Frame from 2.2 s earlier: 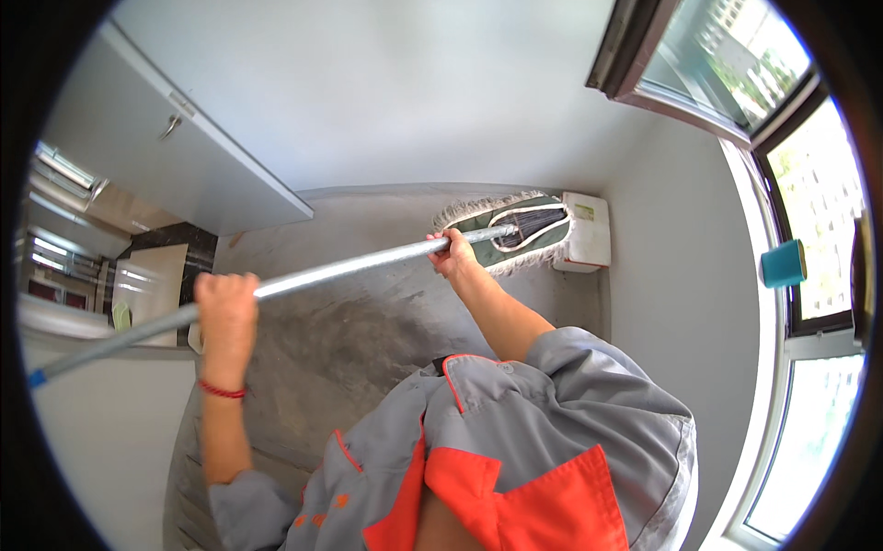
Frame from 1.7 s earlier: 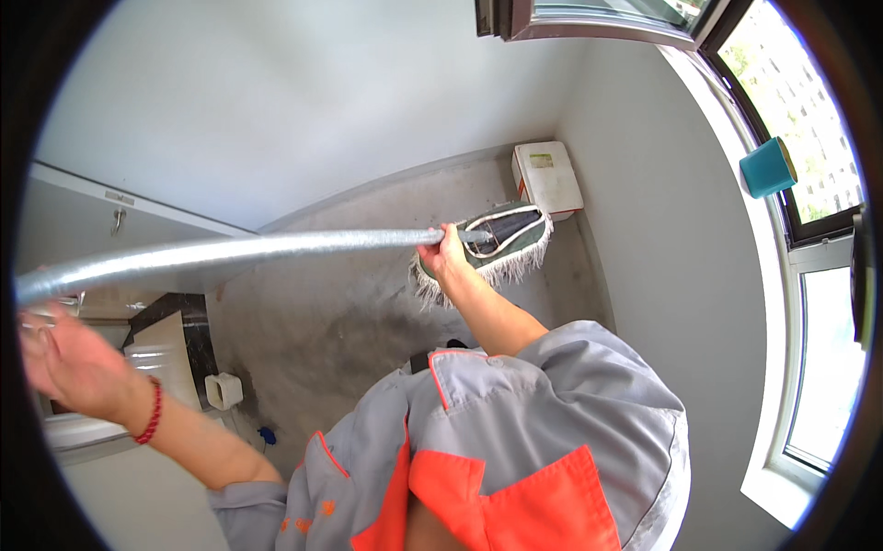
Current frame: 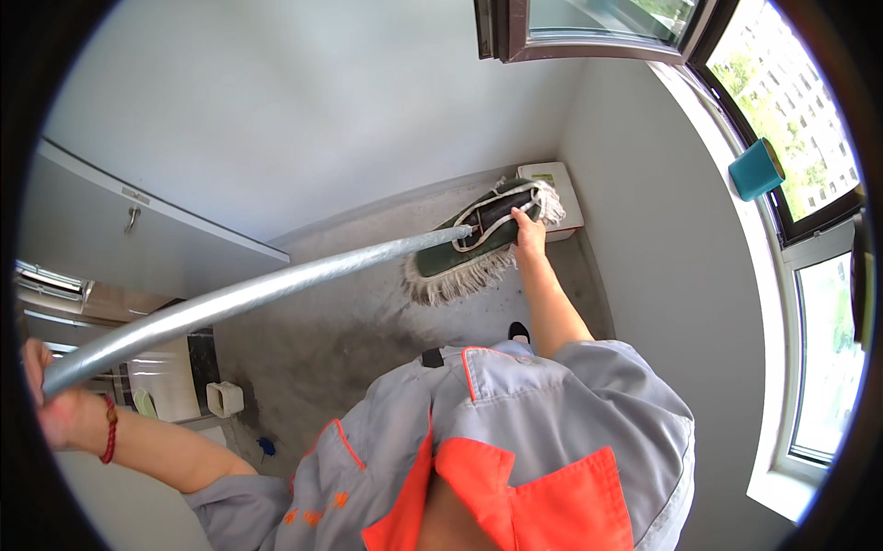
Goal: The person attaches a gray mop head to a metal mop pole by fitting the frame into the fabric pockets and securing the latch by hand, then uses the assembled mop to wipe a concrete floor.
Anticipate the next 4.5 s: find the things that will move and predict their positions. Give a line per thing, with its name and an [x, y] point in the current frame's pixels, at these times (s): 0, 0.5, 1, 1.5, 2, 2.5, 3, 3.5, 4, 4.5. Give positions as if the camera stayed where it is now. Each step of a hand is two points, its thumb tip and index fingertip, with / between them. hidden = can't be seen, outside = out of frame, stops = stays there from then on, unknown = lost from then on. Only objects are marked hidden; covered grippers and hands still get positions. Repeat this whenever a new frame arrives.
dust mop with metal pole: [373, 255] [365, 284] [357, 286] [384, 216] [398, 116] [362, 51] [385, 18] outside [446, 43] [415, 36]
right hand: [514, 209]/[519, 207] [462, 240]/[470, 232] [462, 257]/[458, 240] [456, 217]/[443, 197] [453, 208]/[444, 180] [545, 71]/[510, 61] [507, 164]/[505, 172] [428, 204]/[436, 215] [451, 171]/[457, 183] [476, 157]/[472, 157]

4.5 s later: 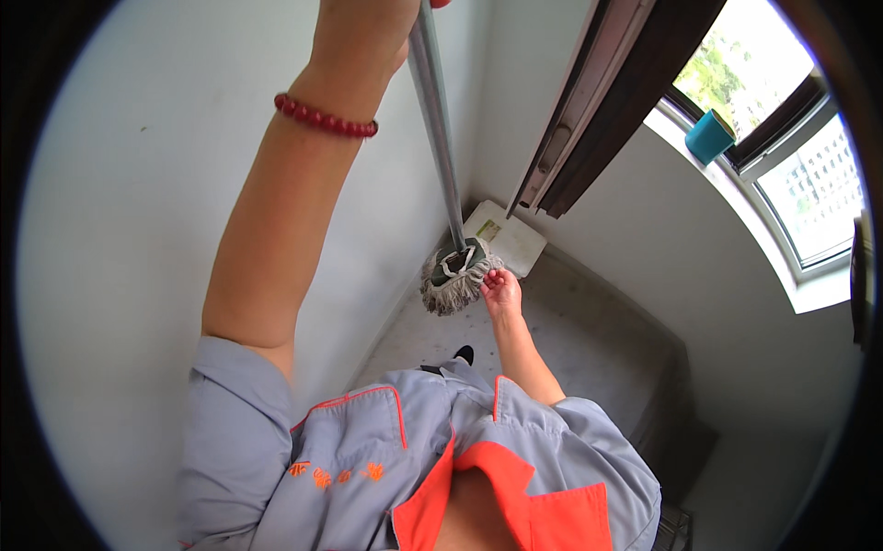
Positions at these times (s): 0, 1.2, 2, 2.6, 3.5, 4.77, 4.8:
dust mop with metal pole: [443, 158] [432, 235] [464, 164] [464, 219] [468, 221] [476, 195] [477, 195]
left hand: outside [469, 34]/[430, 17] [494, 31]/[472, 28] [515, 29]/[483, 28] [584, 65]/[554, 56] outside outside
right hand: [503, 270]/[498, 272] [468, 292]/[469, 290] [459, 276]/[463, 264] [526, 371]/[519, 361] [469, 348]/[480, 351] [489, 275]/[498, 271] [490, 274]/[500, 271]

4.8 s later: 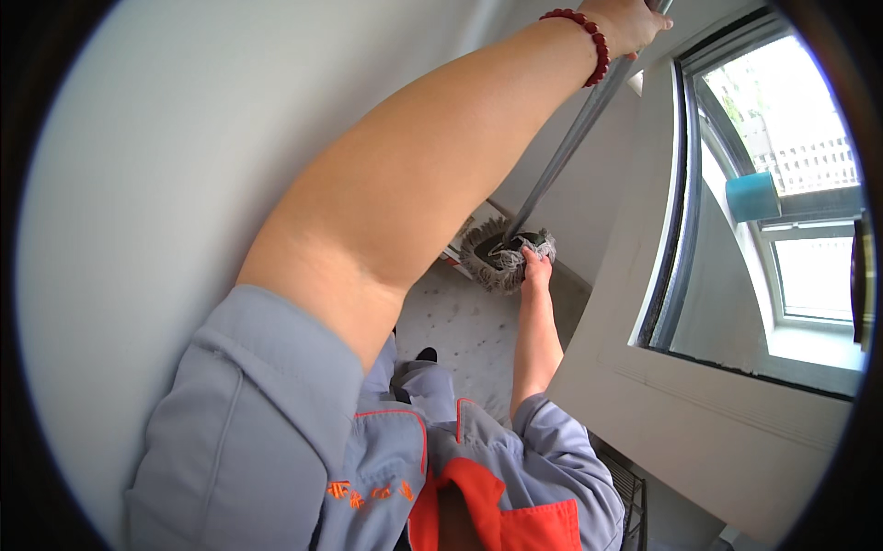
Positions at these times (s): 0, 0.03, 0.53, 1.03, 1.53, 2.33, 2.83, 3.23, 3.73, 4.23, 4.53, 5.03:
dust mop with metal pole: [555, 165] [555, 165] [606, 147] [614, 106] [601, 114] [611, 124] [750, 25] hidden hidden outside [633, 457] [634, 433]
left hand: [684, 17]/[665, 4] [682, 19]/[663, 5] [740, 9]/outside [709, 0]/outside [686, 0]/outside outside [757, 46]/[731, 29] unknown
right hand: [525, 247]/[532, 246] [525, 247]/[533, 247] [542, 260]/[547, 261] [526, 237]/[517, 240] [554, 241]/[557, 242] [575, 276]/[571, 274] [610, 287]/[604, 285] [610, 387]/[607, 377] [589, 421]/[607, 372] outside/[697, 540] unknown

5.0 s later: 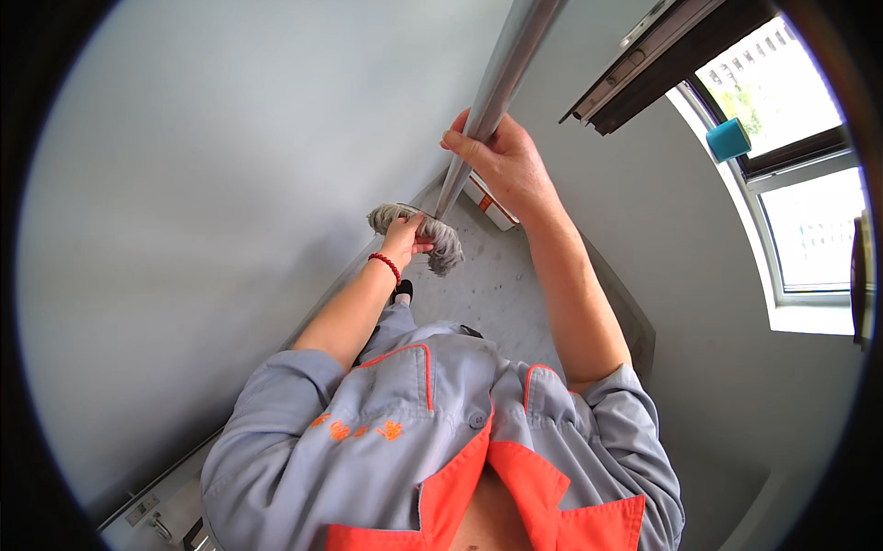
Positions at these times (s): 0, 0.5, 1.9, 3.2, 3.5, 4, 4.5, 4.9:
dust mop with metal pole: [459, 168] [446, 144] [554, 70] [507, 92] [499, 84] [499, 80] [491, 72] [494, 83]
left hand: [423, 214]/[425, 221] [437, 213]/[445, 220] [507, 174]/[510, 177] [474, 131]/[471, 123] [463, 108]/[464, 99] [491, 111]/[488, 92] [492, 90]/[482, 90] [498, 96]/[488, 96]
right hand: [449, 138]/[456, 133] [440, 90]/[459, 85] [549, 64]/[567, 59] [502, 215]/[515, 194] [489, 286]/[499, 270] [484, 310]/[491, 299] [480, 323]/[484, 316] [480, 312]/[483, 306]

